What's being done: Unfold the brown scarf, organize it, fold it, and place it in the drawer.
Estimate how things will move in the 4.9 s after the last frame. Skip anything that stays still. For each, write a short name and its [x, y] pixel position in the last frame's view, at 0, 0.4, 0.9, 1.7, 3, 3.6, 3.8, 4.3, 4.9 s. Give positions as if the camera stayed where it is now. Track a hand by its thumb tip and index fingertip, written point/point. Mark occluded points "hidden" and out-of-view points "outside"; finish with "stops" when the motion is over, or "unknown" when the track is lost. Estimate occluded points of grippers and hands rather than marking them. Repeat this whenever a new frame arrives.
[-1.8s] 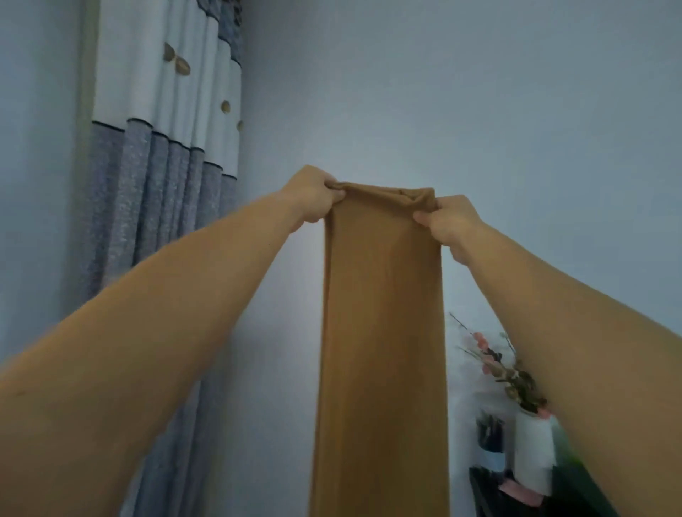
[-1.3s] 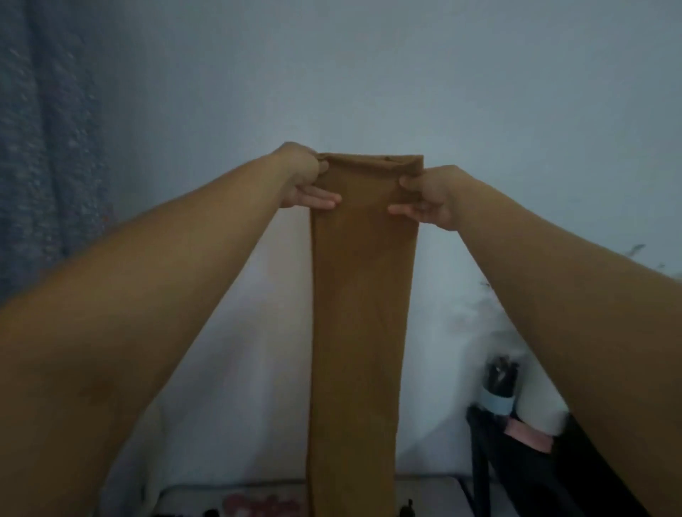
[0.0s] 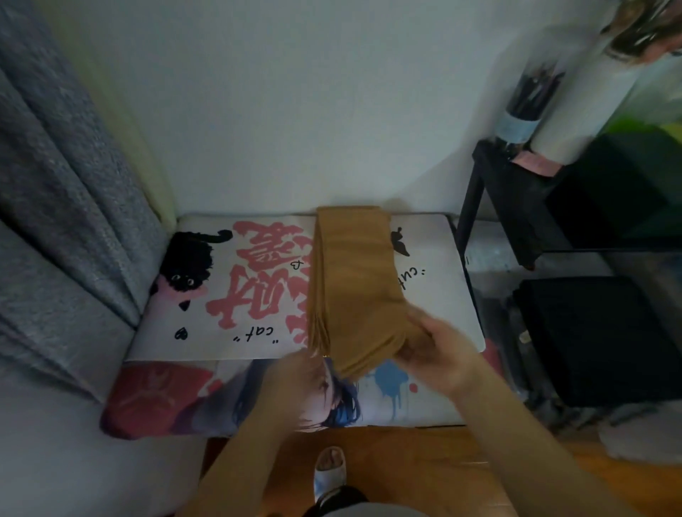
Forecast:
brown fringed scarf: [357, 288] [371, 227] [374, 246] [388, 198] [359, 315] [357, 347] [358, 345] [355, 338] [340, 305]
left hand: [314, 357]/[323, 358] [335, 283]/[297, 290] [332, 314]/[331, 316] [364, 336]/[339, 272] [333, 328]/[339, 338] [317, 427]/[318, 427] [327, 412]/[304, 421] [324, 410]/[312, 402] [335, 339]/[323, 308]
right hand: [406, 314]/[392, 312] [438, 186]/[418, 180] [471, 163]/[445, 153] unknown

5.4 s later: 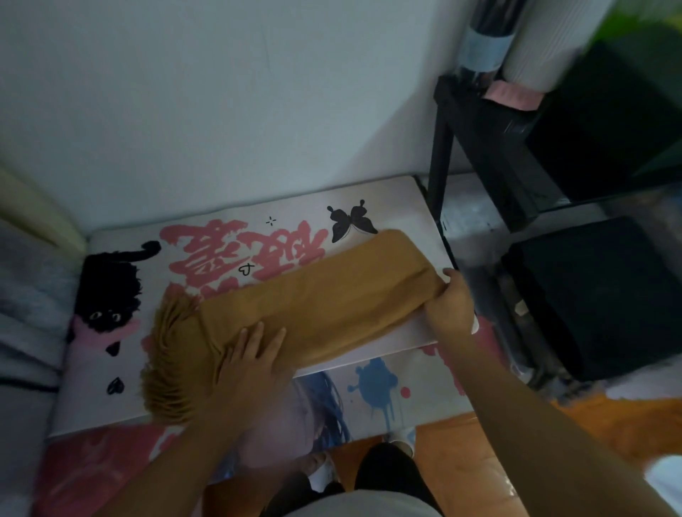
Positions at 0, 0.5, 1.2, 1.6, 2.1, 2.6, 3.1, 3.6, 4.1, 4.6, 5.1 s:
brown fringed scarf: [304, 311] [303, 312] [304, 313] [307, 316] [336, 318] [332, 321] [334, 319] [331, 320] [296, 326] [259, 337] [262, 326]
left hand: [296, 367]/[279, 328] [293, 372]/[282, 324] [294, 364]/[282, 344] [255, 364]/[239, 341] [265, 320]/[246, 335] [226, 355]/[229, 346] [320, 338]/[308, 302] [279, 337]/[259, 309] [232, 318]/[252, 311] [232, 345]/[226, 331] [284, 388]/[276, 338]
right hand: [430, 290]/[442, 271] [438, 290]/[441, 302] [375, 273]/[380, 244] [398, 281]/[434, 268] [374, 319]/[382, 281] [361, 334]/[368, 300] [358, 331]/[366, 299] [447, 301]/[475, 283] [359, 282]/[369, 279] [322, 351]/[322, 333] [309, 333]/[335, 309]

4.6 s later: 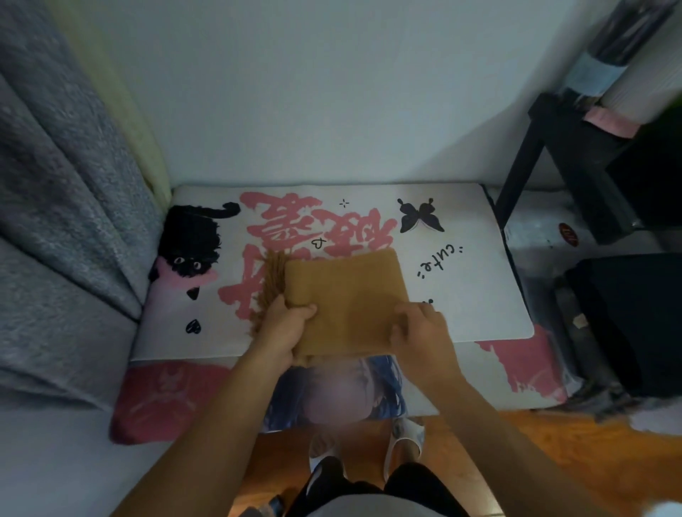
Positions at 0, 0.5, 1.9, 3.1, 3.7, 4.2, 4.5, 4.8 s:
brown fringed scarf: [339, 304] [336, 296] [343, 297] [346, 301] [369, 252] [368, 311] [374, 312] [379, 316]
left hand: [314, 306]/[304, 294] [349, 355]/[348, 309] [326, 339]/[335, 317] [360, 356]/[357, 312] [351, 263]/[341, 247] [356, 368]/[358, 382] [339, 298]/[316, 273] [357, 321]/[341, 315]
right hand: [400, 325]/[398, 310] [382, 308]/[402, 293] [408, 337]/[419, 311] [373, 272]/[396, 242] [429, 222]/[413, 229] [401, 329]/[411, 301] [362, 346]/[376, 312] [350, 381]/[380, 321]

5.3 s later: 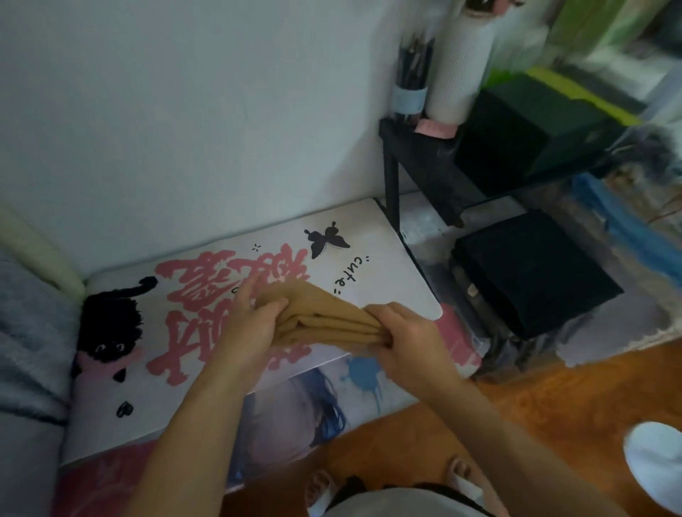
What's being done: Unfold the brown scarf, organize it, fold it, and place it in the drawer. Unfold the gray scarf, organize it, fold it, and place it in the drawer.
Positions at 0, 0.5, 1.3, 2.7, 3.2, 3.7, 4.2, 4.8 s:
brown fringed scarf: [320, 318] [618, 357] outside [547, 259] [537, 255] [530, 265] [528, 257] [528, 257]
left hand: [287, 293]/[270, 269] [577, 351]/[544, 293] [679, 418]/[676, 383] [555, 272]/[529, 252] [508, 245]/[497, 222] [539, 268]/[505, 246] [502, 329]/[487, 318] outside
right hand: [368, 339]/[363, 310] [611, 327]/[606, 326] outside [579, 228]/[565, 215] [552, 240]/[545, 219] [553, 254]/[545, 234] [519, 322]/[505, 297] outside

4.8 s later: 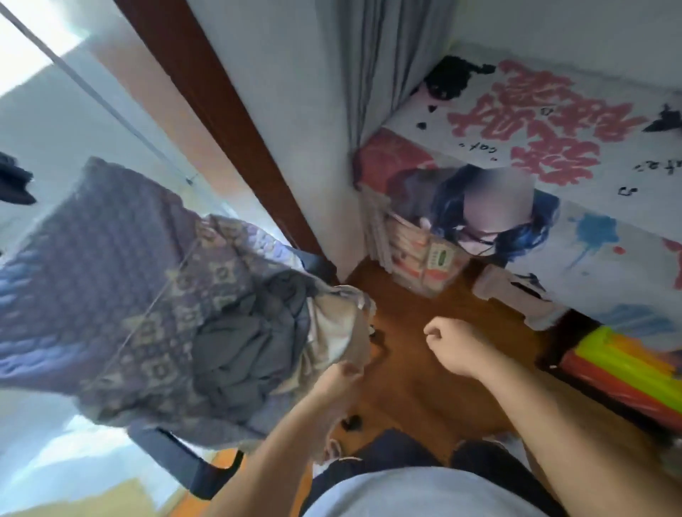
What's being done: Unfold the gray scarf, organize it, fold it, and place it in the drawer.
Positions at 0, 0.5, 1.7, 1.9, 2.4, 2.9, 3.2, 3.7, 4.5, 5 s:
gray fringed scarf: [250, 343] [250, 343] [250, 343] [245, 339] [194, 373] [210, 335] [191, 357] [175, 379] [302, 226] [447, 169]
left hand: [361, 378]/[367, 378] [242, 403]/[260, 385] [213, 399]/[224, 379] [214, 390]/[224, 377] [107, 346]/[133, 342] [191, 397]/[170, 333] [110, 343]/[97, 372] [93, 420]/[110, 388] outside/[25, 52] unknown
right hand: [431, 332]/[423, 331] [315, 418]/[310, 414] [278, 443]/[274, 440] [273, 447]/[269, 444] [201, 399]/[198, 394] [203, 287]/[219, 279] [189, 279]/[194, 281] [160, 285]/[186, 327] unknown

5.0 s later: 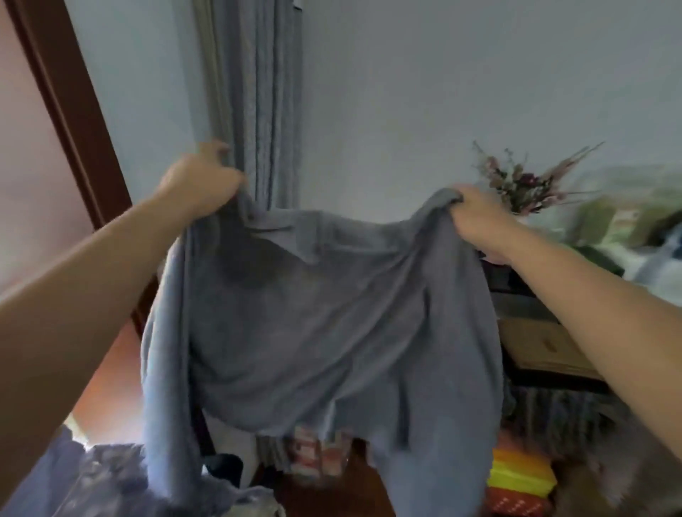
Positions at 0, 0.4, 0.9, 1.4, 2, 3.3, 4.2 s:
gray fringed scarf: [325, 325] [370, 324] [385, 313] [391, 282] [436, 331] [459, 346] [453, 376]
left hand: [241, 179]/[232, 159] [355, 191]/[347, 200] [262, 162]/[259, 162] [247, 165]/[240, 157] [378, 178]/[378, 195] [370, 298]/[357, 295] [279, 302]/[279, 301]
right hand: [453, 208]/[437, 216] [414, 256]/[404, 244] [552, 248]/[547, 251] [624, 193]/[604, 195] [552, 174]/[552, 200] [654, 247]/[656, 246] [654, 314]/[655, 307]

